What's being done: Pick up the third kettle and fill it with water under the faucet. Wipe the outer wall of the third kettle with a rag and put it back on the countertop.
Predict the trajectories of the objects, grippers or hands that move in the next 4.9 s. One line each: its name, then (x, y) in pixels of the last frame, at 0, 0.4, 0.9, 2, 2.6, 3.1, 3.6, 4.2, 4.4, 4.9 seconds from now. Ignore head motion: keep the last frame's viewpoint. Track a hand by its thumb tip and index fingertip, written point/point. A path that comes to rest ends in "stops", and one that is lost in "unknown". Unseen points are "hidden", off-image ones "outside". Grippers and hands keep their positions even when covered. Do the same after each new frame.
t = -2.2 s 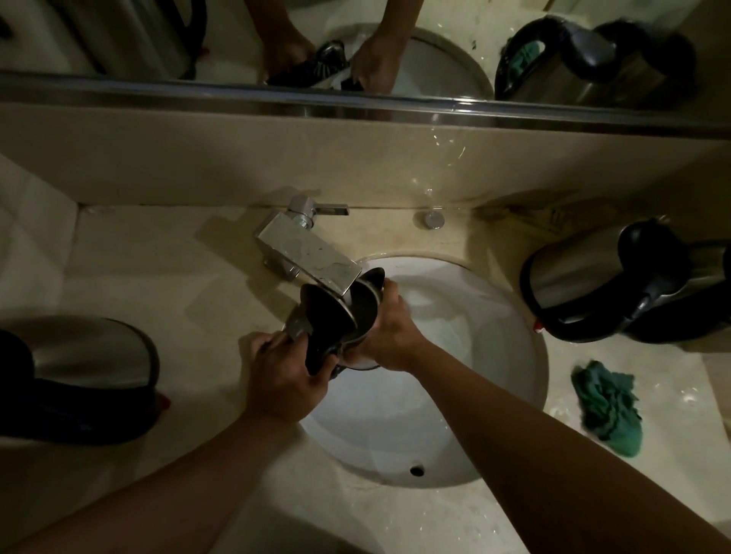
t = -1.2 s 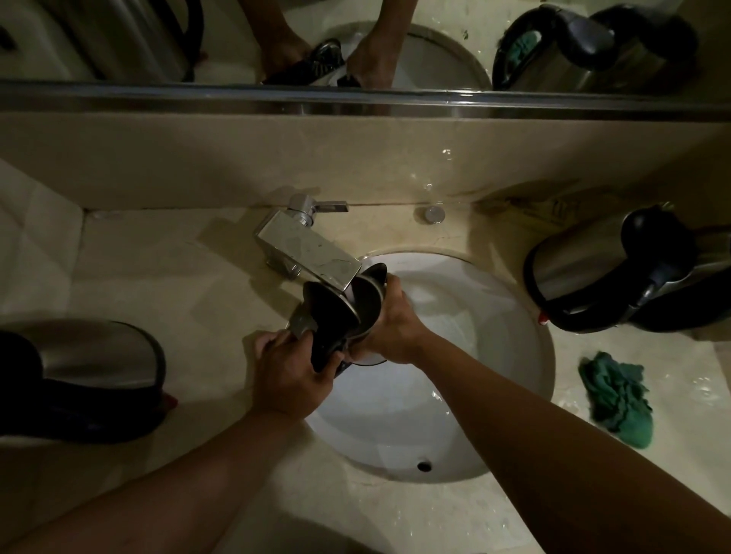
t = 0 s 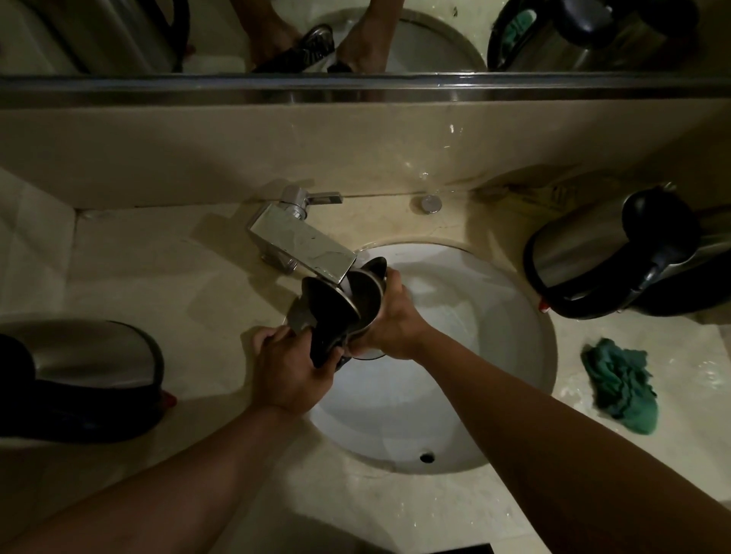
steel kettle with black handle: (346, 308) (346, 308) (352, 313) (354, 318) (348, 334) (374, 336) (421, 375) (548, 401) (626, 448) (678, 445)
green rag: (621, 384) (621, 384) (621, 384) (621, 384) (621, 384) (621, 384) (599, 376) outside outside outside
left hand: (338, 346)/(318, 351) (340, 345)/(318, 348) (331, 354)/(313, 350) (331, 354)/(312, 352) (332, 352)/(315, 363) (339, 365)/(317, 368) (417, 382)/(404, 415) (538, 433)/(534, 431) (616, 454)/(636, 519) outside
right hand: (339, 350)/(369, 272) (345, 349)/(371, 274) (369, 259)/(382, 237) (294, 238)/(324, 186) (308, 261)/(321, 219) (445, 354)/(457, 305) (587, 404)/(605, 371) outside outside outside/(714, 248)

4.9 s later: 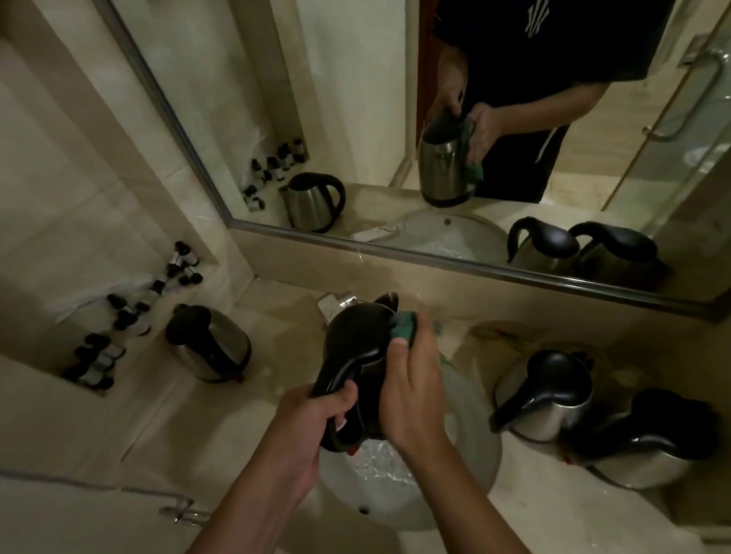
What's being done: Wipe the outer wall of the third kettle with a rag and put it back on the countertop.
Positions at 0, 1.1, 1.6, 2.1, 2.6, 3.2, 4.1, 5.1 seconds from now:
steel kettle with black handle: (360, 371) (346, 364) (342, 344) (333, 345) (313, 341) (302, 338) (304, 339) (329, 346)
green rag: (405, 329) (385, 334) (405, 305) (382, 299) (358, 294) (340, 321) (371, 304) (382, 278)
left hand: (363, 387)/(343, 419) (348, 365)/(328, 405) (326, 355)/(316, 385) (327, 349)/(310, 386) (304, 346)/(297, 364) (294, 349)/(281, 375) (278, 353)/(268, 388) (299, 386)/(276, 401)
right hand: (401, 335)/(390, 315) (386, 352)/(388, 307) (410, 314)/(400, 285) (384, 311)/(390, 269) (365, 301)/(367, 258) (315, 363)/(307, 311) (374, 312)/(371, 266) (381, 227)/(347, 260)

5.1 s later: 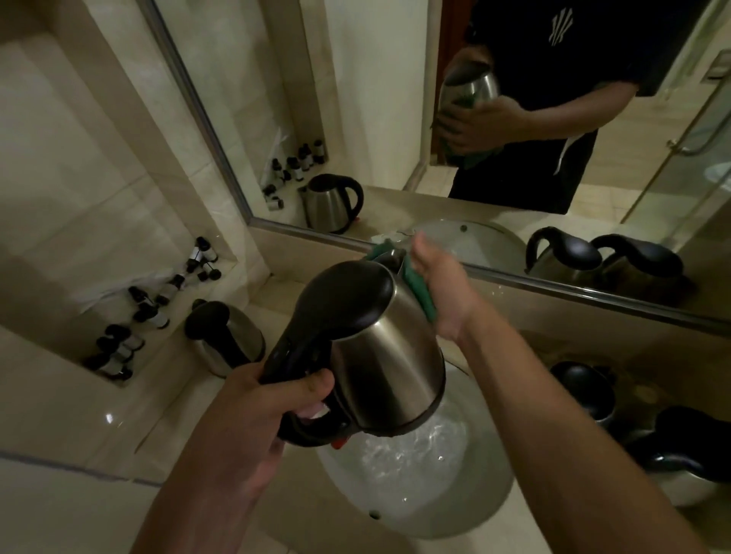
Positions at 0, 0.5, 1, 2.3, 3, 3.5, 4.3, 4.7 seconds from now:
steel kettle with black handle: (365, 348) (357, 377) (336, 375) (345, 345) (370, 320) (417, 340) (491, 430) (596, 535)
green rag: (413, 282) hidden hidden (405, 304) (355, 416) (474, 343) (526, 400) (602, 527)
left hand: (336, 387)/(313, 400) (330, 402)/(340, 394) (307, 382)/(322, 365) (311, 351)/(302, 359) (321, 320)/(327, 309) (377, 352)/(372, 342) (466, 456)/(451, 389) (541, 541)/(540, 469)

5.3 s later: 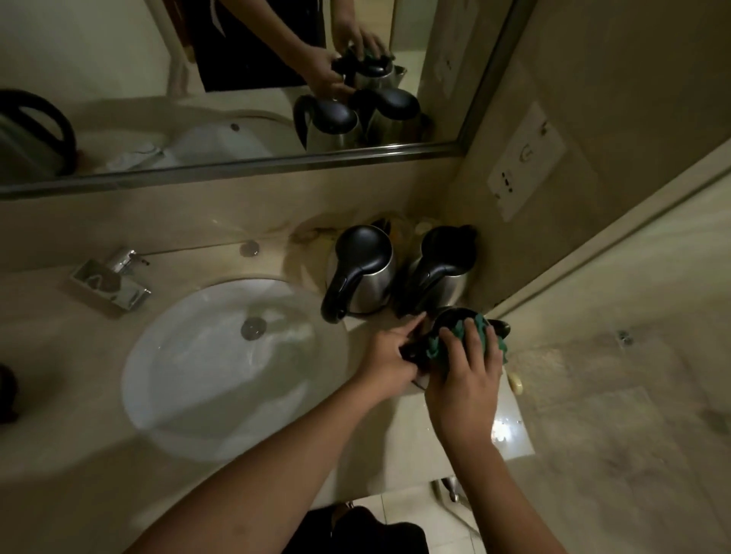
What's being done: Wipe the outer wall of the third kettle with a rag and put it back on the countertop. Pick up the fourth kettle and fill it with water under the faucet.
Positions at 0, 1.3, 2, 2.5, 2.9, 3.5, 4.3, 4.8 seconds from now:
steel kettle with black handle: (455, 345) hidden (377, 340) stops
steel kettle with black handle: (7, 394) outside (87, 364) (191, 365) (225, 356) (229, 351) stops
green rag: (466, 340) hidden hidden hidden hidden (303, 385) stops
chrome faucet lever: (139, 259) (139, 259) (139, 259) (134, 256) (150, 253) stops
left hand: (417, 361)/(419, 324) outside outside (59, 410)/(40, 431) (115, 390)/(98, 402) (147, 370)/(141, 365) (150, 366)/(141, 366) (149, 363)/(136, 369)
right hand: (439, 369)/(449, 335) outside outside (98, 262)/(102, 280) (129, 256)/(126, 263) (151, 365)/(174, 314) (150, 370)/(195, 311) (159, 369)/(202, 309)

